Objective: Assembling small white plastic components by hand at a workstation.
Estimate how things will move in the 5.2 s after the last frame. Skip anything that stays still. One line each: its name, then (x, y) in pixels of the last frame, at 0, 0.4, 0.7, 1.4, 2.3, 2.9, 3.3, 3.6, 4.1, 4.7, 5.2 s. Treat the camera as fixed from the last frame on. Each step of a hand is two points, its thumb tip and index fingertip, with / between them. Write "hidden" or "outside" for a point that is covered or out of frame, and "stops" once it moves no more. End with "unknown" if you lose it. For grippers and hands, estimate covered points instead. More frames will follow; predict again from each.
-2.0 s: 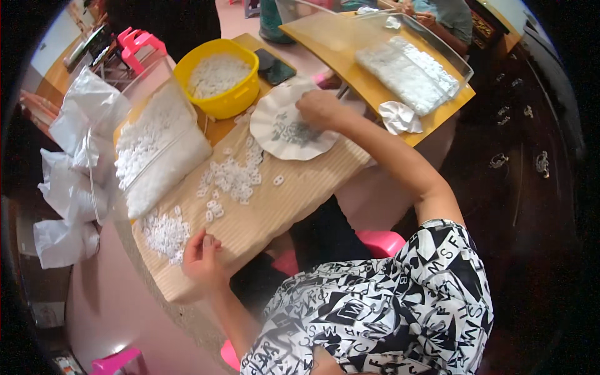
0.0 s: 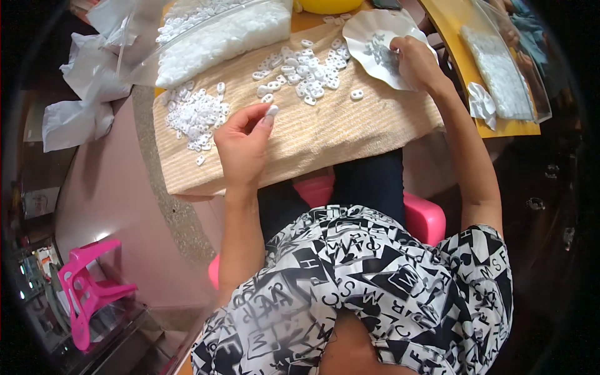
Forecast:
white plastic two-hole insert: hidden hidden hidden hidden (308, 126) (317, 137) (320, 139) (320, 140) (322, 140) (316, 138) (313, 133)
tiny metal spring: hidden hidden hidden (376, 67) (325, 121) (325, 132) (326, 136) (328, 137) hidden hidden hidden
left hand: (273, 115)/(273, 105) (282, 103)/(283, 94) (298, 91)/(301, 83) (314, 90)/(319, 82) (308, 134)/(303, 125) (313, 142)/(311, 130) (317, 145)/(313, 133) (318, 144)/(314, 135) (320, 145)/(318, 139) (315, 141)/(312, 135) (310, 136)/(306, 128)
right hand: (407, 55)/(397, 49) (404, 47)/(396, 41) (409, 43)/(405, 37) (383, 70)/(381, 67) (335, 118)/(330, 118) (334, 127)/(329, 131) (332, 132)/(327, 136) (333, 134)/(329, 139) (332, 137)/(331, 142) (328, 135)/(320, 135) (329, 129)/(322, 124)

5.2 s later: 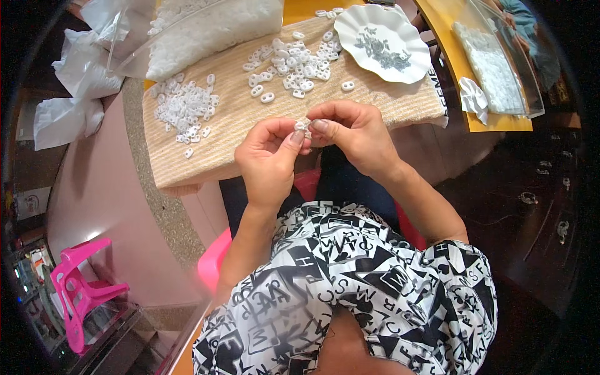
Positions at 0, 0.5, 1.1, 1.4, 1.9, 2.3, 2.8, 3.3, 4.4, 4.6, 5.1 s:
white plastic two-hole housing: (267, 97) (267, 97) (267, 97) (267, 97) (267, 97) (267, 97) (267, 97) hidden (322, 111) (319, 122) (315, 127)
white plastic two-hole insert: (302, 128) (302, 141) (299, 147) (293, 146) (187, 125) (199, 124) (215, 124) (217, 125) (296, 132) (294, 139) (299, 140)
left hand: (299, 131)/(295, 123) (300, 143)/(298, 136) (298, 143)/(296, 140) (291, 144)/(287, 140) (190, 132)/(182, 120) (197, 132)/(192, 120) (213, 130)/(209, 118) (215, 129)/(210, 116) (291, 137)/(291, 125) (291, 143)/(290, 131) (297, 144)/(296, 132)
right hand: (319, 124)/(311, 119) (313, 140)/(310, 142) (309, 140)/(308, 144) (305, 145)/(300, 141) (314, 117)/(306, 107) (306, 88)/(301, 86) (314, 88)/(306, 83) (281, 102)/(278, 99) (328, 116)/(313, 103) (326, 127)/(311, 112) (322, 130)/(309, 118)

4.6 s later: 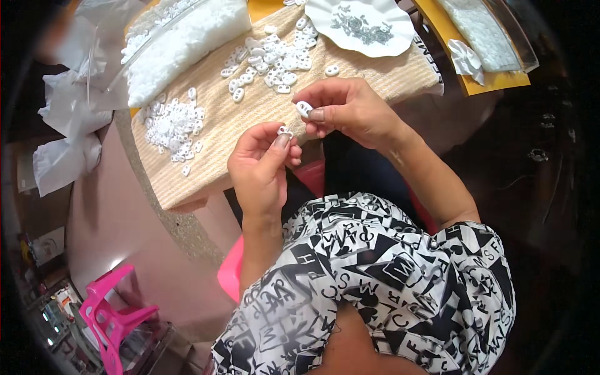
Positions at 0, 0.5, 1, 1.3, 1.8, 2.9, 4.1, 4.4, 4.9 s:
white plastic two-hole housing: (305, 110) (302, 116) (302, 120) (300, 124) (296, 131) (305, 145) outside hidden hidden
white plastic two-hole insert: (285, 132) (289, 132) (291, 133) (293, 134) (297, 138) (305, 150) hidden hidden hidden
left hand: (282, 137)/(279, 125) (288, 137)/(285, 125) (291, 139)/(287, 125) (293, 140)/(288, 126) (297, 142)/(287, 128) (311, 150)/(302, 135) (257, 128)/(248, 117) (244, 129)/(236, 120) (232, 120)/(224, 109)
right hand: (314, 113)/(297, 101) (311, 118)/(296, 107) (312, 123)/(295, 109) (310, 129)/(295, 116) (305, 134)/(290, 123) (309, 138)/(310, 139) outside outside outside

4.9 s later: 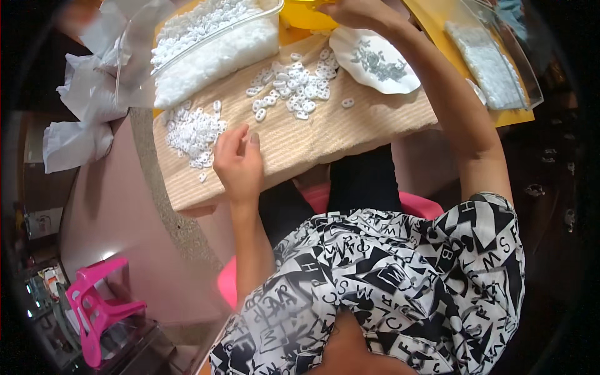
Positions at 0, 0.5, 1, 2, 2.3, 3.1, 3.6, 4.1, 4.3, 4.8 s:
white plastic two-hole housing: hidden hidden hidden (282, 136) (299, 145) (310, 153) (314, 151) (295, 133) (288, 126) (272, 111)
tiny metal spring: hidden hidden hidden (330, 121) (325, 136) (319, 152) (324, 141) (329, 131) (333, 123) (332, 128)
left hand: (253, 139)/(247, 128) (258, 121)/(256, 117) (257, 119)/(254, 115) (278, 142)/(277, 132) (298, 149)/(296, 140) (314, 157)/(305, 144) (309, 159)/(304, 147) (267, 111)/(269, 101) (282, 109)/(285, 100) (306, 133)/(304, 126)
right hand: (323, 6)/(324, 0) (400, 51)/(398, 47) (376, 43)/(368, 35) (338, 120)/(334, 118) (332, 138)/(327, 135) (326, 154)/(319, 148) (326, 149)/(320, 144) (333, 134)/(330, 132) (338, 126)/(334, 123) (339, 130)/(333, 128)

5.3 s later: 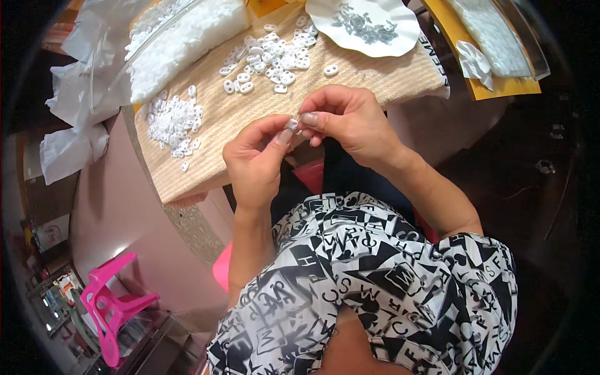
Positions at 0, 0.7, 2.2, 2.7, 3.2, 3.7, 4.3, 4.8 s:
white plastic two-hole housing: (247, 87) (247, 87) (247, 87) (263, 95) (290, 109) (298, 127) stops
white plastic two-hole insert: (292, 125) (293, 130) (212, 124) (219, 122) (265, 129) (283, 137) stops
left hand: (288, 130)/(286, 118) (289, 136)/(286, 122) (215, 128)/(210, 119) (219, 126)/(218, 118) (263, 134)/(264, 123) (280, 143)/(280, 129) stops
right hand: (307, 118)/(301, 114) (307, 118)/(303, 125) (282, 88)/(273, 85) (258, 85)/(254, 82) (295, 99)/(288, 107) (307, 129)/(299, 122) stops

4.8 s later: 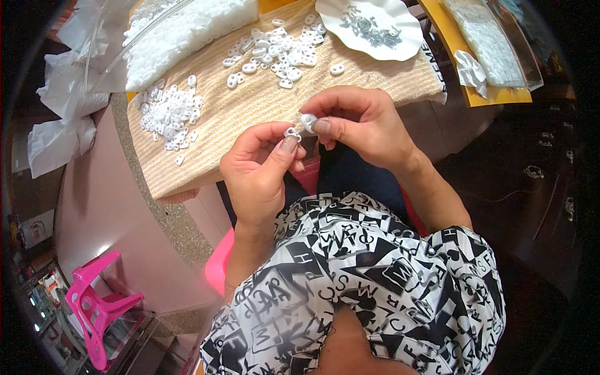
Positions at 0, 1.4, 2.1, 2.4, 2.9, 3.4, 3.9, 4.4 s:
white plastic two-hole housing: (308, 123) (306, 127) (308, 139) (310, 148) (309, 153) (302, 128) outside hidden
white plastic two-hole insert: (292, 134) (297, 135) (302, 149) (304, 157) (306, 158) hidden hidden hidden
left hand: (290, 140)/(290, 126) (294, 141)/(293, 127) (299, 156)/(295, 119) (307, 166)/(304, 137) (307, 169)/(304, 147) (272, 144)/(287, 109) (264, 122)/(267, 107) (230, 112)/(225, 104)
right hand: (319, 125)/(308, 112) (318, 126)/(304, 114) (316, 136)/(316, 134) (316, 151)/(316, 144) (312, 155)/(315, 151) (313, 124)/(307, 119) outside outside

